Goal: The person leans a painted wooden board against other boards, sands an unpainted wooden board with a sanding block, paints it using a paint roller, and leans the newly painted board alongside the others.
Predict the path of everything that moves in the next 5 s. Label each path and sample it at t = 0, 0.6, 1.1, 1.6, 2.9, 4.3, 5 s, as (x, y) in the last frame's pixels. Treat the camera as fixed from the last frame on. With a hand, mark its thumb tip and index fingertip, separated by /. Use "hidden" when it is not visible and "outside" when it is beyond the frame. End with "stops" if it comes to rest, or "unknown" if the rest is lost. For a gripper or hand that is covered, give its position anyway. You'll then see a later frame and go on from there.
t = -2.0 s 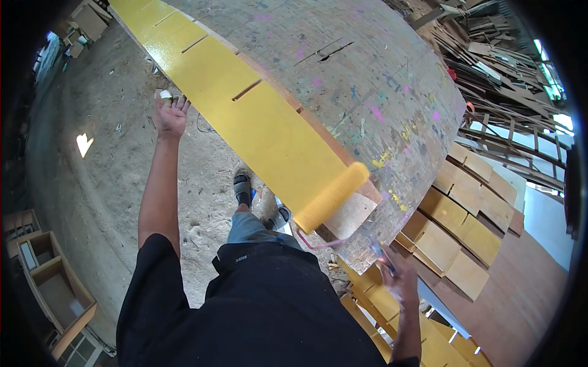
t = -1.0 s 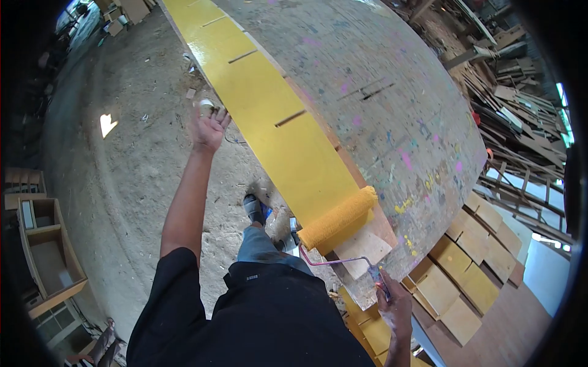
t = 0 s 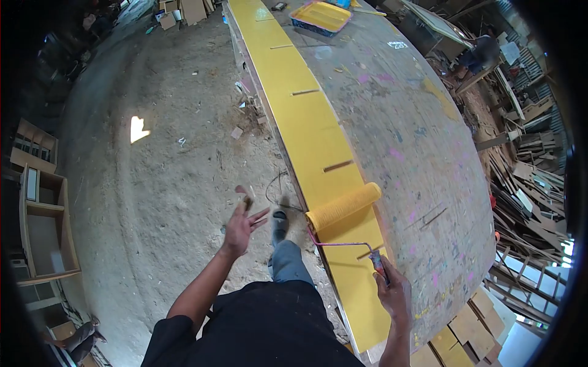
yellow paint roller with pink frame: (344, 207) (306, 116) (282, 61) (267, 30) (246, 2) (324, 27) (320, 18)
small paintbrush: (244, 195) (177, 152) (163, 112) (180, 60) (219, 0) outside outside
left hand: (238, 203)/(254, 196) (175, 148)/(182, 153) (162, 106)/(167, 115) (178, 55)/(181, 62) outside outside outside
right hand: (378, 276)/(384, 258) (328, 139)/(333, 125) (280, 55)/(286, 50) (258, 17)/(265, 15) outside (304, 20)/(312, 21) (293, 14)/(305, 10)

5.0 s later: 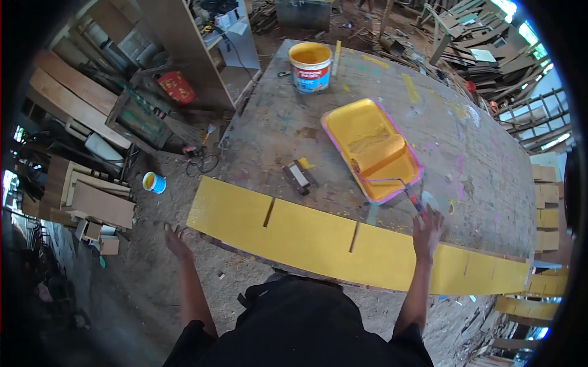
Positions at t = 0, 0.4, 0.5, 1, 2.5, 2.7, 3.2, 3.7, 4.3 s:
long yellow slotted wooden board: (363, 254) (363, 254) (363, 254) (363, 254) (427, 280) (428, 292) (462, 339) (507, 363) hidden
small paintbrush: (169, 228) (234, 162) (244, 162) (247, 164) hidden hidden hidden hidden hidden
left hand: (167, 224)/(168, 221) (235, 171)/(235, 164) (239, 172)/(238, 165) (215, 182)/(209, 172) (220, 243)/(242, 229) (187, 251)/(208, 240) outside/(173, 294) unknown
right hand: (415, 221)/(427, 206) (404, 265)/(413, 258) (410, 273)/(421, 269) (427, 300)/(420, 292) (438, 319)/(435, 301) (447, 336)/(449, 316) (479, 333)/(485, 320) (493, 361)/(496, 356) (504, 342)/(508, 337)

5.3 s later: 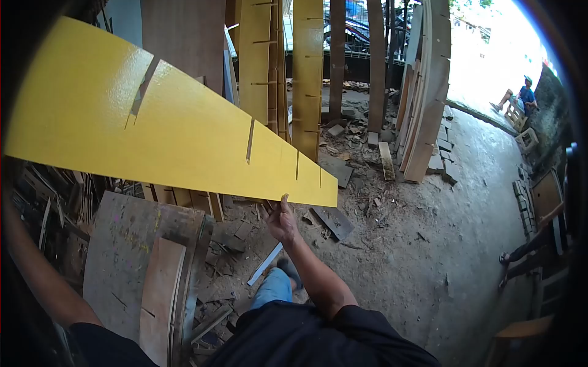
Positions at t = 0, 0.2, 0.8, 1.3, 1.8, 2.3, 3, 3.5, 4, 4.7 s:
long yellow slotted wooden board: (184, 133) (213, 93) (234, 29) (273, 1) outside (293, 4) (292, 6) outside outside (308, 5)
right hand: (287, 195)/(272, 190) (288, 166)/(275, 164) (289, 127)/(276, 128) (312, 102)/(307, 107) outside (317, 3)/(315, 1) (326, 8)/(325, 4) (324, 6)/(322, 1) (322, 11)/(320, 4) (322, 14)/(322, 8)

